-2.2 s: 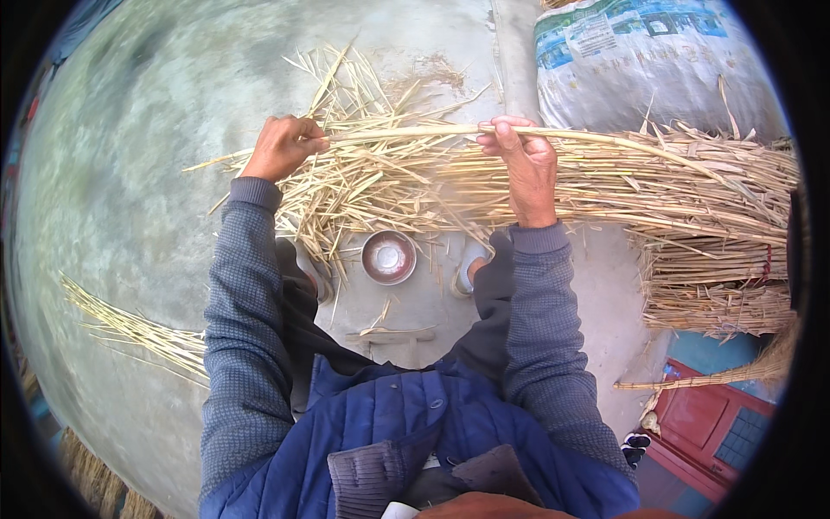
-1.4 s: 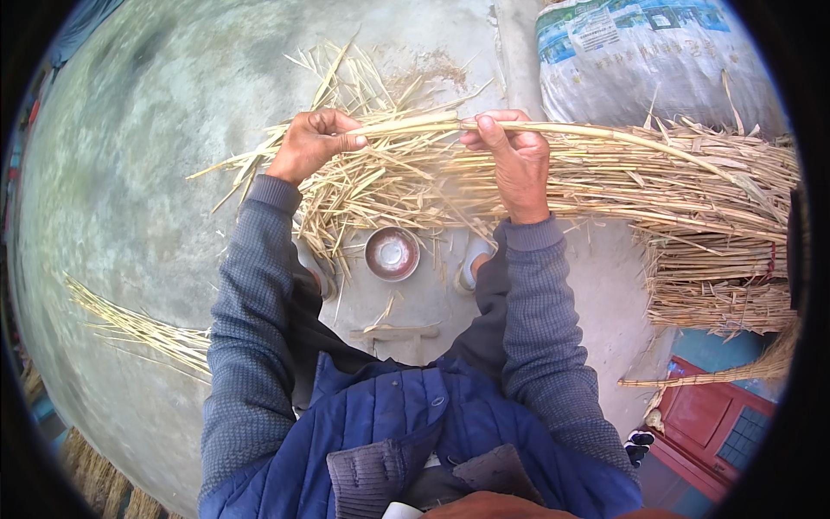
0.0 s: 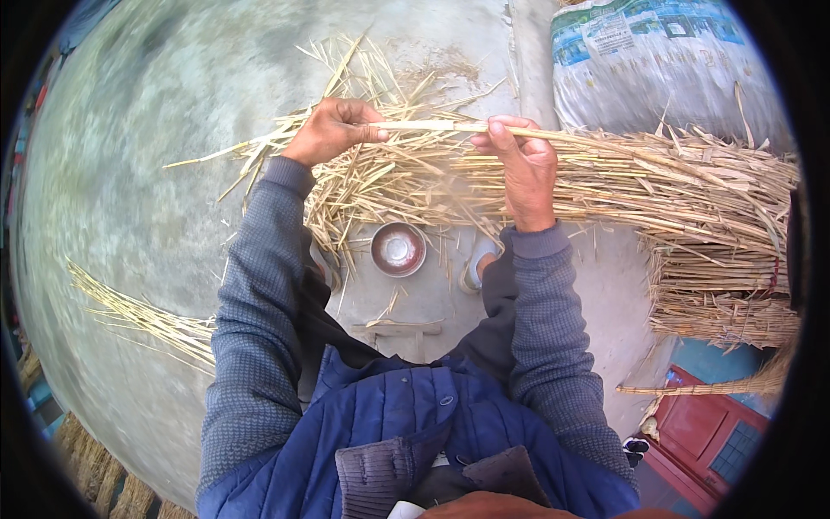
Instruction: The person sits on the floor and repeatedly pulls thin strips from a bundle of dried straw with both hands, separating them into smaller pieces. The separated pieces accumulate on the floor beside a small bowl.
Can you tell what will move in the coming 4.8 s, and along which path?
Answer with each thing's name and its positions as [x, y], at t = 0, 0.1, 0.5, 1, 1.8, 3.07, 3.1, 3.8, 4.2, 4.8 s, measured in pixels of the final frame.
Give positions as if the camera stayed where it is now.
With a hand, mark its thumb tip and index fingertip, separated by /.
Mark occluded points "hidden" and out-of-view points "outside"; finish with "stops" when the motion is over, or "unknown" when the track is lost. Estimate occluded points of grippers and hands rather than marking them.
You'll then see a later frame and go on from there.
long dried straw stalk: [477, 127] [479, 126] [483, 127] [471, 125] [462, 121] [462, 118] [463, 118] [464, 121] [452, 118] [449, 116]
left hand: [385, 134]/[384, 129] [381, 135]/[381, 128] [323, 81]/[321, 87] [427, 141]/[422, 121] [422, 134]/[412, 126] [380, 130]/[374, 126] [380, 130]/[373, 126] [304, 102]/[287, 96] [365, 139]/[362, 132] [413, 140]/[404, 124]
right hand: [496, 125]/[492, 121] [492, 125]/[488, 121] [501, 122]/[498, 118] [454, 121]/[456, 122] [487, 118]/[472, 120] [510, 114]/[504, 113] [509, 113]/[504, 113] [527, 110]/[521, 111] [523, 97]/[521, 106] [441, 109]/[440, 115]

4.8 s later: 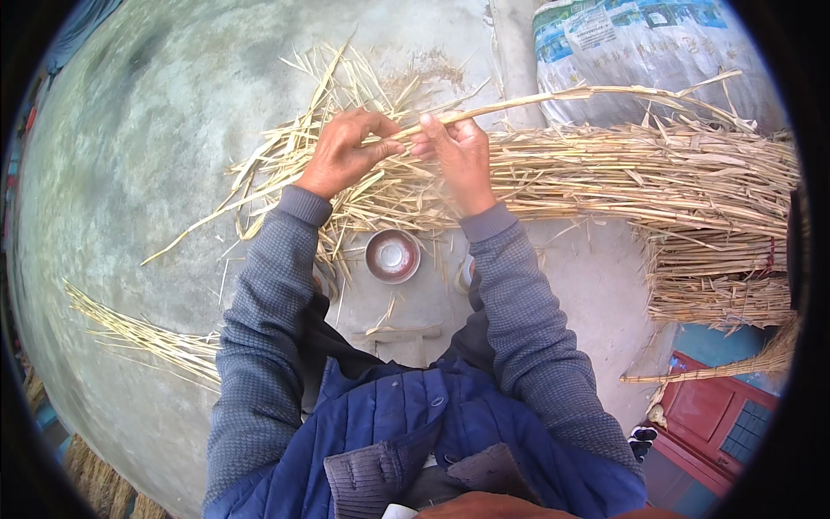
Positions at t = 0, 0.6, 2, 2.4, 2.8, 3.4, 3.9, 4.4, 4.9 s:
long dried straw stalk: [434, 122] [428, 126] [415, 125] [396, 120] [394, 124] [392, 135] [382, 130] [389, 130] [381, 131]
left hand: [400, 149]/[391, 132] [394, 153]/[381, 143] [303, 113]/[283, 100] [358, 138]/[346, 134] [373, 147]/[362, 139] [381, 112]/[372, 110] [328, 115]/[312, 109] [345, 110]/[341, 113] [282, 112]/[267, 104]
right hand: [426, 116]/[425, 122] [467, 109]/[464, 107] [466, 113]/[463, 109] [446, 111]/[438, 116] [464, 107]/[451, 112] [446, 126]/[438, 126] [467, 113]/[461, 113] [474, 113]/[466, 111] [496, 106]/[490, 107]

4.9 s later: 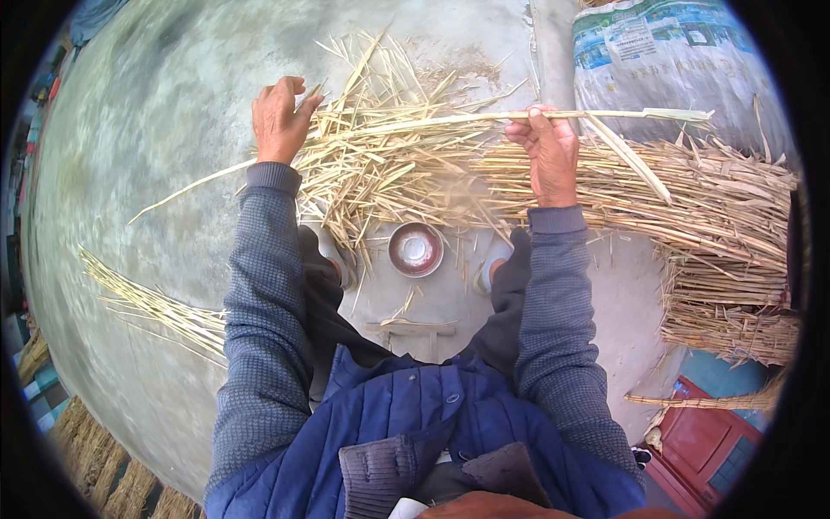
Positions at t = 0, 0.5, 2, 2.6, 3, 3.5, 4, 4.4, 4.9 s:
long dried straw stalk: [418, 125] [408, 124] [392, 120] [376, 132] [382, 135] [367, 147] [356, 115] [364, 117] [369, 128]
left hand: [315, 96]/[301, 87] [438, 131]/[429, 115] [363, 94]/[351, 85] [378, 141]/[363, 132] [408, 139]/[400, 138] [328, 96]/[315, 97] [405, 115]/[393, 109] [405, 128]/[392, 117] [356, 66]/[350, 71]
right hand: [536, 111]/[529, 111] [472, 111]/[465, 118] [491, 115]/[486, 112] [507, 109]/[501, 116] [495, 111]/[486, 110] [493, 120]/[487, 119] [491, 112]/[483, 110] [512, 112]/[504, 111] [513, 116]/[507, 117]

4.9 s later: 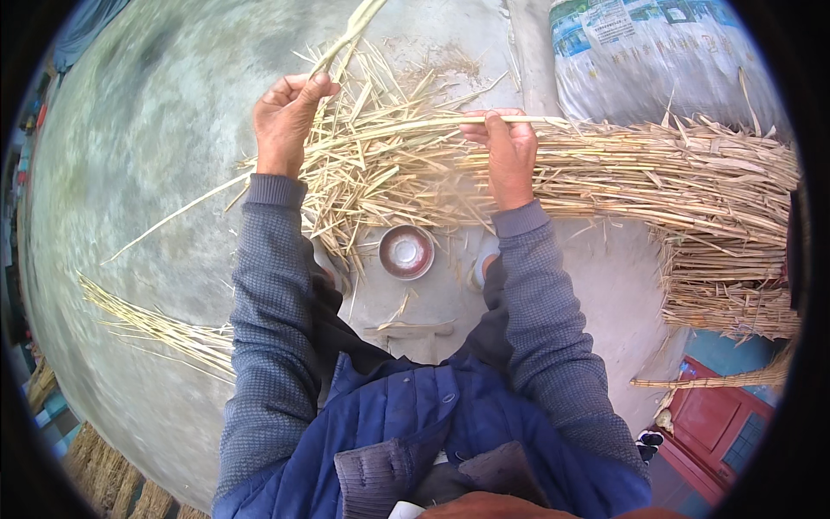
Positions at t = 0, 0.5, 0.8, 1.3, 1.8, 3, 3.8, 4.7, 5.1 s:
long dried straw stalk: [344, 138] [317, 135] [306, 145] [303, 188] [306, 188] [310, 177] [185, 258] hidden hidden
left hand: [324, 77]/[320, 82] [403, 125]/[387, 118] [376, 135]/[361, 132] [424, 143]/[408, 137] [388, 108]/[380, 110] [375, 157]/[359, 153] [230, 236]/[219, 238] [231, 302]/[226, 291] [367, 162]/[362, 144]
right hand: [488, 112]/[483, 113] [463, 113]/[455, 108] [487, 107]/[478, 111] [479, 114]/[460, 111] [471, 120]/[457, 120] [521, 91]/[517, 98] [479, 123]/[493, 103] [556, 188]/[565, 191] [608, 194]/[606, 194]

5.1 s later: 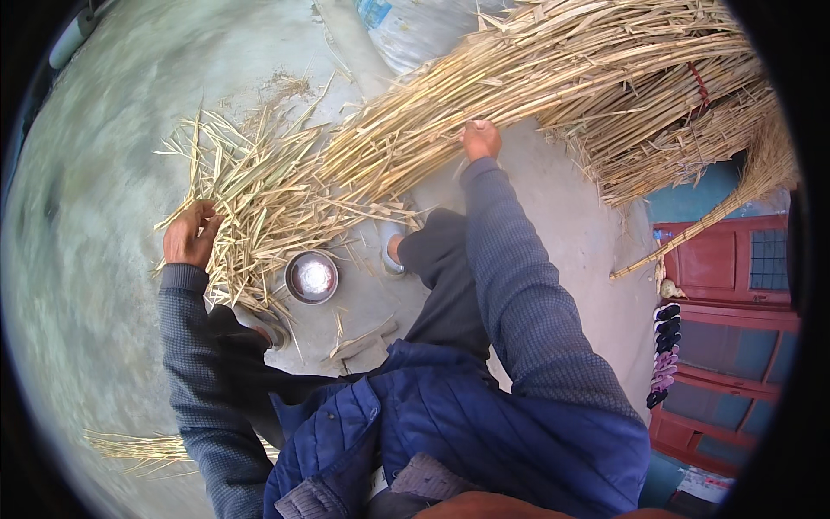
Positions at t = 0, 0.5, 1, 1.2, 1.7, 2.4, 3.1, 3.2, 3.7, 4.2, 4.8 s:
long dried straw stalk: [486, 123] [496, 114] [467, 100] [423, 86] [341, 97] [328, 106] [331, 100] [327, 103] [316, 106] [315, 102] [303, 110]
left hand: [216, 222]/[207, 209] [262, 236]/[253, 223] [249, 222]/[236, 216] [248, 203]/[232, 188] [221, 193]/[218, 192] [224, 191]/[217, 187] [222, 193]/[214, 187] [230, 189]/[221, 182] [234, 194]/[220, 182] [164, 194]/[160, 195] [192, 216]/[182, 216]
right hand: [467, 124]/[467, 125] [481, 111]/[488, 111] [452, 93]/[455, 98] [402, 84]/[405, 90] [315, 104]/[319, 108] [264, 138]/[270, 140] [242, 148]/[263, 157] [244, 148]/[264, 159] [236, 155]/[254, 168] [226, 160]/[243, 176] [276, 106]/[286, 113]

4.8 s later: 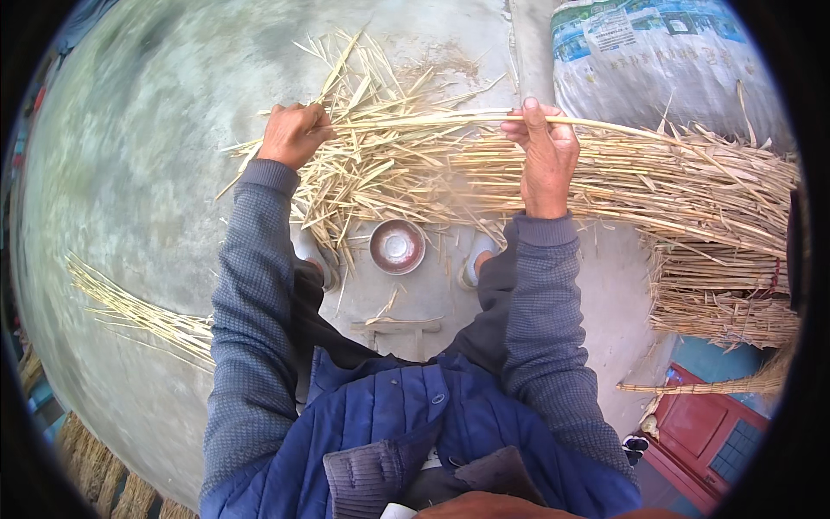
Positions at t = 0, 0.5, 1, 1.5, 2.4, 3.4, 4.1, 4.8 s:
long dried straw stalk: [532, 118] [522, 128] [516, 127] [479, 111] [483, 115] [467, 120] [466, 119] [451, 114]
left hand: [343, 132]/[331, 125] [375, 105]/[371, 108] [390, 143]/[379, 135] [377, 133]/[369, 123] [317, 95]/[300, 83] [379, 141]/[376, 144] [335, 109]/[323, 97] [386, 132]/[376, 121]
right hand: [522, 102]/[517, 110] [516, 114]/[512, 113] [447, 118]/[443, 119] [477, 106]/[471, 103] [463, 104]/[457, 111] [444, 121]/[441, 115] [455, 117]/[452, 114] [448, 107]/[446, 108]

